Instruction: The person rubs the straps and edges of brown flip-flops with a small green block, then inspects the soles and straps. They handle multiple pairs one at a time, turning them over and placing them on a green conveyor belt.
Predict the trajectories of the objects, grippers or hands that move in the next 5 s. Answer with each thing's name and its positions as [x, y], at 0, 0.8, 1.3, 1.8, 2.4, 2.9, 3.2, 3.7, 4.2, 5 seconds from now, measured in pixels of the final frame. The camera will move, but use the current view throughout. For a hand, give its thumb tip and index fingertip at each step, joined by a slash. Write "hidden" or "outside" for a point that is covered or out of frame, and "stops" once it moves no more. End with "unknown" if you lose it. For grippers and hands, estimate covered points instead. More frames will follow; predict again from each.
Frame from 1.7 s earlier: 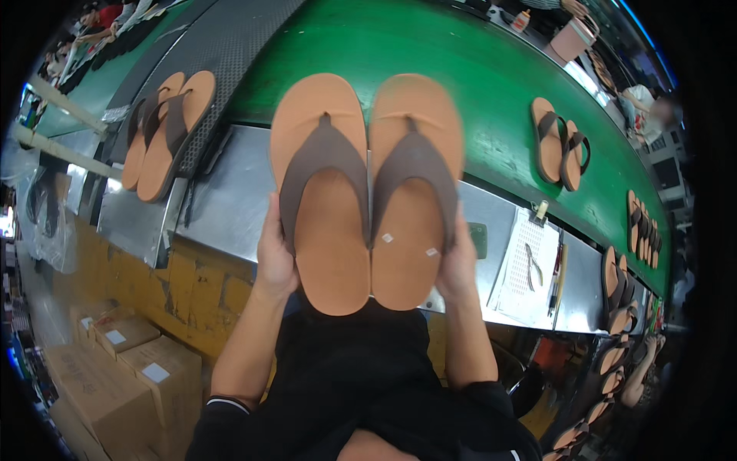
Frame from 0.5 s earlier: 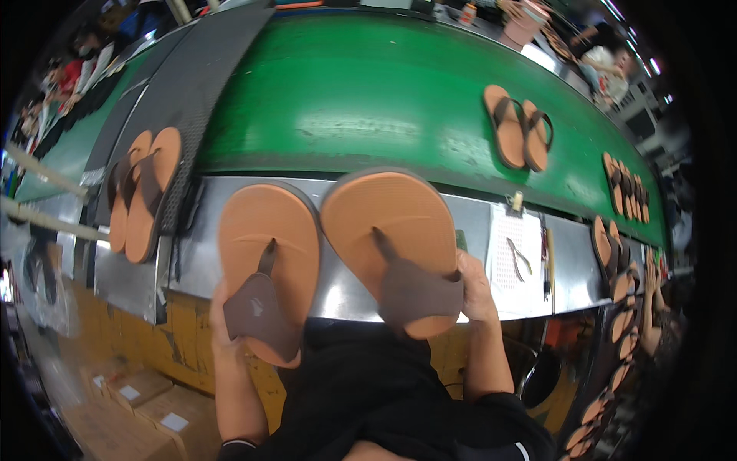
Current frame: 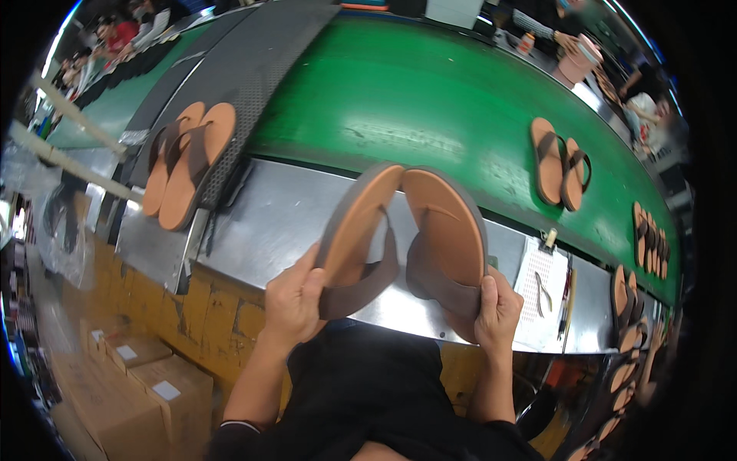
tan flip-flop with brown strap (left foot): [357, 244] [364, 258] [610, 116] [592, 126] stops
tan flip-flop with brown strap (right foot): [447, 251] [420, 246] [636, 146] [607, 144] stops
tan flip-flop with brown strap (left foot): [547, 160] [547, 160] [547, 160] [536, 155] [417, 206] [366, 239] [373, 248] [384, 243] [405, 238] [369, 243]
tan flip-flop with brown strap (right foot): [575, 174] [575, 174] [575, 174] [568, 163] [479, 193] [439, 220] [439, 206] stops
left hand: [318, 269]/[317, 239] [324, 253]/[329, 242] [333, 255]/[330, 242] [329, 254]/[327, 243] [344, 258]/[333, 231] [344, 241]/[332, 218] [322, 243]/[340, 217] [331, 235]/[349, 210] [382, 310]/[357, 228] [342, 253]/[345, 235]
right hand: [485, 278]/[477, 268] [389, 259]/[402, 255] [664, 139]/[661, 145] [548, 158]/[559, 163] [456, 210]/[459, 217] [411, 260]/[423, 234] [421, 240]/[410, 219] [436, 238]/[409, 221] [462, 247]/[430, 233] [461, 245]/[472, 225]

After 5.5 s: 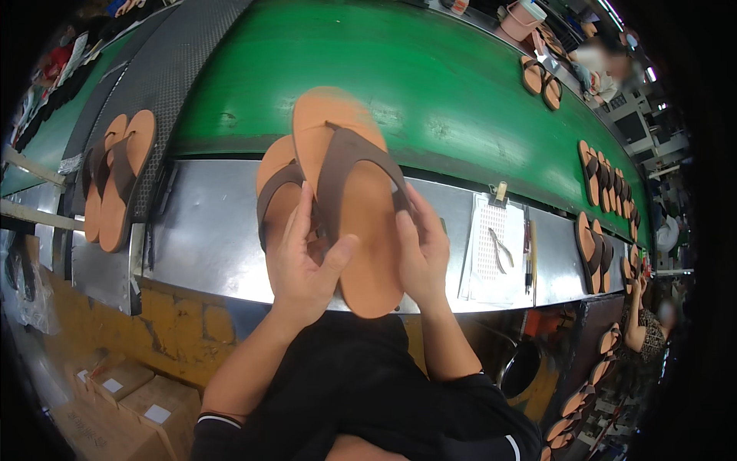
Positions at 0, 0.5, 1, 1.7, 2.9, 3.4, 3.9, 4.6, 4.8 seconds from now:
tan flip-flop with brown strap (right foot): [355, 202] [346, 224] [334, 199] [381, 244] [382, 229] [381, 230] [375, 219] stops
small green block: [433, 234] [433, 234] [433, 234] [433, 234] [433, 234] [423, 233] [387, 256] [386, 255] [383, 245]
left hand: [336, 228]/[316, 187] [293, 209]/[319, 184] [283, 228]/[295, 179] [318, 221]/[332, 196] [369, 260]/[341, 214] [358, 247]/[337, 210] stops
right hand: [397, 218]/[405, 188] [381, 236]/[399, 189] [387, 241]/[393, 189] [447, 223]/[413, 193] [435, 250]/[436, 225] [427, 243]/[435, 229] [381, 270]/[399, 229] [380, 268]/[399, 228] [377, 264]/[395, 223]

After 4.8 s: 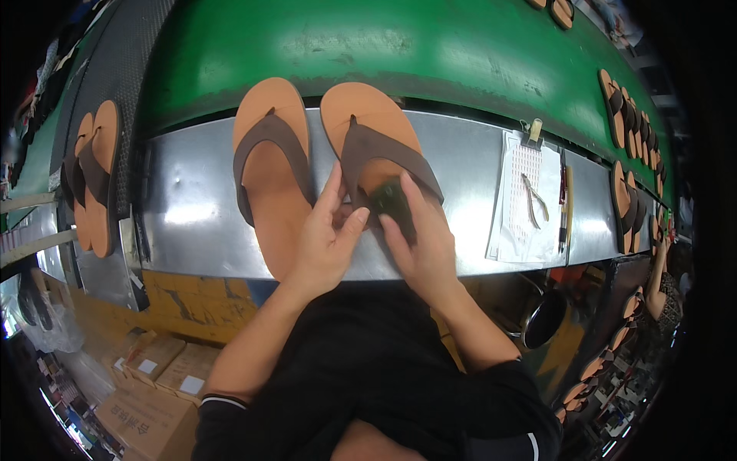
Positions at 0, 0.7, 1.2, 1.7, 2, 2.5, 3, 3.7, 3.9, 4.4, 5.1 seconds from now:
tan flip-flop with brown strap (right foot): [380, 168] [380, 168] [379, 166] [380, 164] [380, 164] [381, 164] [380, 166] [385, 172] [391, 166] [420, 163] [258, 202]
small green block: [393, 205] [401, 214] [382, 194] [395, 199] [386, 189] [383, 190] [413, 189] [474, 186] stops
left hand: [364, 210]/[338, 162] [364, 210]/[337, 162] [363, 212]/[337, 165] [362, 210]/[335, 162] [364, 211]/[338, 164] [365, 210]/[339, 164] [365, 208]/[339, 165] [344, 209]/[320, 158] [342, 193]/[341, 167] [336, 190]/[359, 164] [216, 285]/[208, 142]
right hand: [388, 225]/[407, 177] [392, 228]/[408, 176] [384, 215]/[398, 161] [392, 222]/[402, 170] [387, 217]/[395, 164] [386, 217]/[395, 163] [409, 203]/[432, 155] [405, 223]/[439, 174] [396, 238]/[440, 191] [418, 227]/[471, 180] [426, 254]/[410, 221]

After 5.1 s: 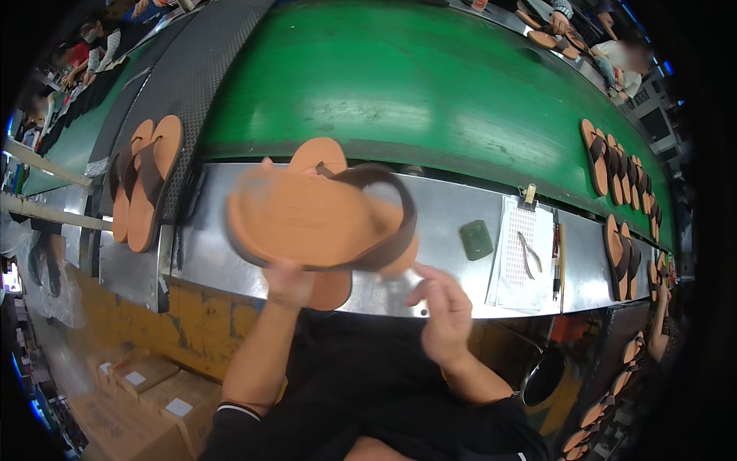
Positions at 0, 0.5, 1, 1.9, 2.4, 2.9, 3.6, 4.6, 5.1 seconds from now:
tan flip-flop with brown strap (right foot): [320, 219] [337, 286] [340, 293] [345, 301] [340, 302] [339, 274] [310, 250] [359, 242] [361, 242]
small green block: [476, 240] [476, 240] [476, 240] [476, 240] [476, 240] [476, 240] [476, 240] [425, 243] [413, 236]
left hand: [282, 266]/[284, 172] [269, 206]/[347, 215] [277, 219]/[353, 231] [279, 243]/[357, 242] [260, 247]/[350, 240] [266, 258]/[319, 230] [210, 236]/[269, 192] [326, 233]/[335, 199] [337, 234]/[371, 206]
right hand: [434, 281]/[422, 256] [395, 299]/[385, 247] [383, 293]/[380, 267] [384, 294]/[384, 270] [392, 272]/[386, 260] [436, 260]/[435, 250] [430, 245]/[432, 241] [420, 250]/[429, 217] [406, 240]/[401, 211]

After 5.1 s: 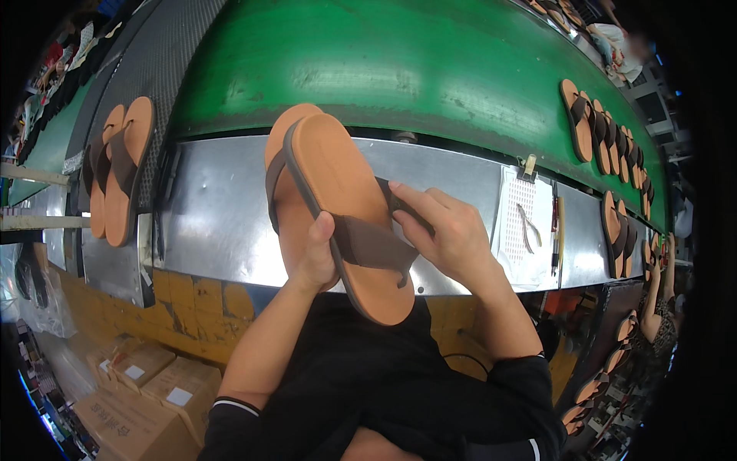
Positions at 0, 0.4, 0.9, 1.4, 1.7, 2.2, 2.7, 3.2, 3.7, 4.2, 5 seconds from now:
small green block: [409, 212] [411, 205] [406, 211] [406, 213] [406, 212] [411, 211] [406, 215] [407, 209] [400, 189] [411, 181] [409, 194]
left hand: [323, 213]/[359, 177] [322, 215]/[361, 177] [323, 214]/[360, 176] [324, 212]/[360, 177] [321, 212]/[364, 185] [324, 211]/[364, 179] [325, 211]/[366, 188] [325, 211]/[363, 187] [322, 209]/[364, 182] [329, 212]/[368, 191] [326, 212]/[370, 194]
right hand: [401, 214]/[395, 184] [403, 212]/[397, 181] [401, 215]/[394, 185] [401, 216]/[392, 185] [400, 216]/[393, 186] [404, 214]/[396, 182] [402, 217]/[394, 189] [401, 216]/[397, 186] [395, 195]/[385, 168] [401, 185]/[402, 151] [401, 200]/[399, 175]

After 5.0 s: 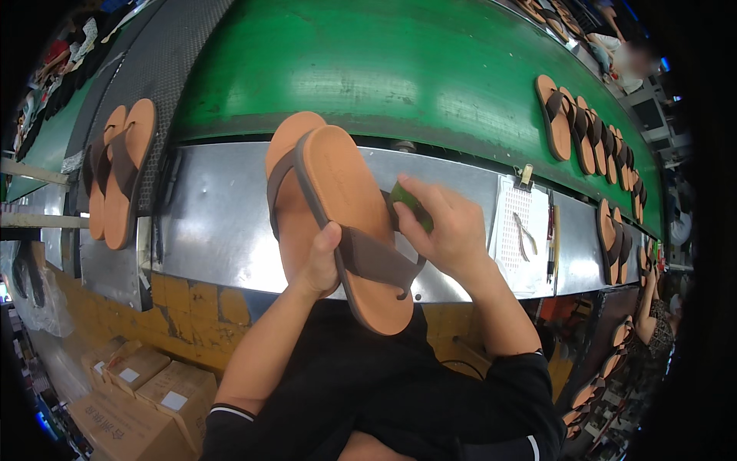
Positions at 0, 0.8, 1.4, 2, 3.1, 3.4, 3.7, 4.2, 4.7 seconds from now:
tan flip-flop with brown strap (left foot): [289, 205] [289, 205] [305, 205] [317, 177] [304, 170] [303, 148] [300, 152] [310, 142] [310, 144]
tan flip-flop with brown strap (right foot): [357, 228] [363, 183] [405, 171] [400, 169] [402, 165] [407, 144] [415, 139] [436, 137] [463, 143]
small green block: [410, 204] [459, 233] [474, 245] stops
left hand: [329, 221]/[371, 203] [377, 251]/[360, 149] [283, 224]/[265, 207] [303, 206]/[301, 174] [296, 216]/[267, 178] [281, 212]/[260, 178] [284, 221]/[263, 180] [272, 231]/[252, 195] [259, 234]/[234, 216]
right hand: [402, 210]/[401, 185] [459, 245]/[466, 220] [436, 213]/[401, 198] [416, 193]/[385, 189] [419, 207]/[437, 175] [438, 212]/[455, 172] [453, 214]/[466, 176] [466, 222]/[488, 198] [484, 221]/[518, 217]

